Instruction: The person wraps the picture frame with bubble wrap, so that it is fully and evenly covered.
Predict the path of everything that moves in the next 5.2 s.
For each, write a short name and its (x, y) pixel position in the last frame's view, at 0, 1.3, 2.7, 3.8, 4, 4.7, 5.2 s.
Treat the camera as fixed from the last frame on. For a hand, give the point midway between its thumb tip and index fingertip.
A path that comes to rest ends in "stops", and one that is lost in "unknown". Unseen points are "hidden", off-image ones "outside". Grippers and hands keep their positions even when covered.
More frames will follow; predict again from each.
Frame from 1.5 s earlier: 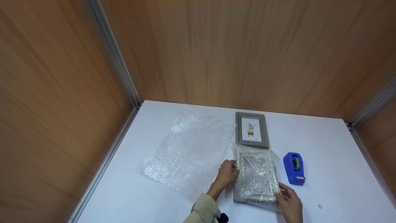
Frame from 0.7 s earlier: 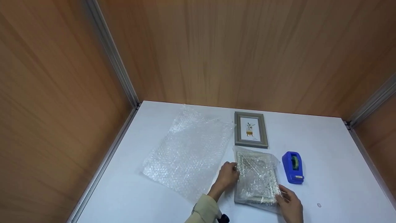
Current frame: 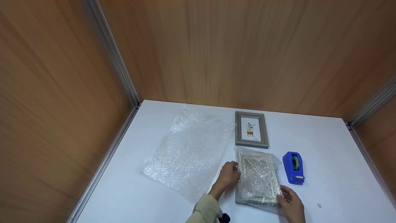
gray picture frame with plant print: (251, 129) (251, 129) (252, 129) (254, 131) (255, 130) (249, 127) (238, 128)
left hand: (236, 169) (233, 144) (237, 140) (235, 138) (235, 137) (230, 137) (220, 140)
right hand: (277, 190) (267, 145) (265, 142) (269, 143) (269, 143) (265, 139) (254, 139)

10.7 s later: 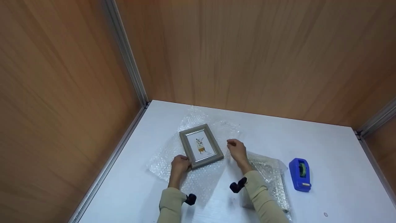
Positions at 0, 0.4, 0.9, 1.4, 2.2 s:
right hand: (225, 143) (235, 136) (236, 137) (230, 139) (227, 137)

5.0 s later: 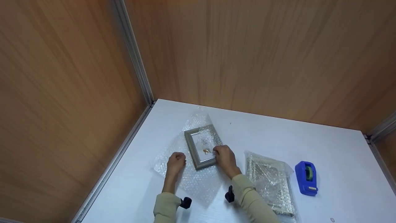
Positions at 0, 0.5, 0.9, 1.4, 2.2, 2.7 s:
clear bubble wrap sheet: (189, 155) (188, 156) (188, 155) (190, 155) (201, 152) (206, 153)
left hand: (181, 155) (149, 162) (159, 158) (169, 148) (197, 141) (204, 143)

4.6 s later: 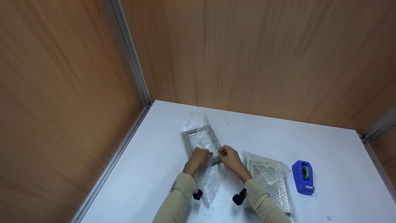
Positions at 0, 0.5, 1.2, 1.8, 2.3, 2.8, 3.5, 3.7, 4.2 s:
clear bubble wrap sheet: (209, 155) (208, 154) (208, 152) (208, 152) (208, 152) (208, 151) (204, 148) stops
left hand: (207, 156) (208, 156) (208, 156) (207, 156) (206, 156) (206, 156) (205, 151) (202, 144) (194, 136)
right hand: (216, 153) (213, 168) (213, 181) (213, 185) (210, 180) (207, 170) (204, 155) (203, 152) (202, 150)

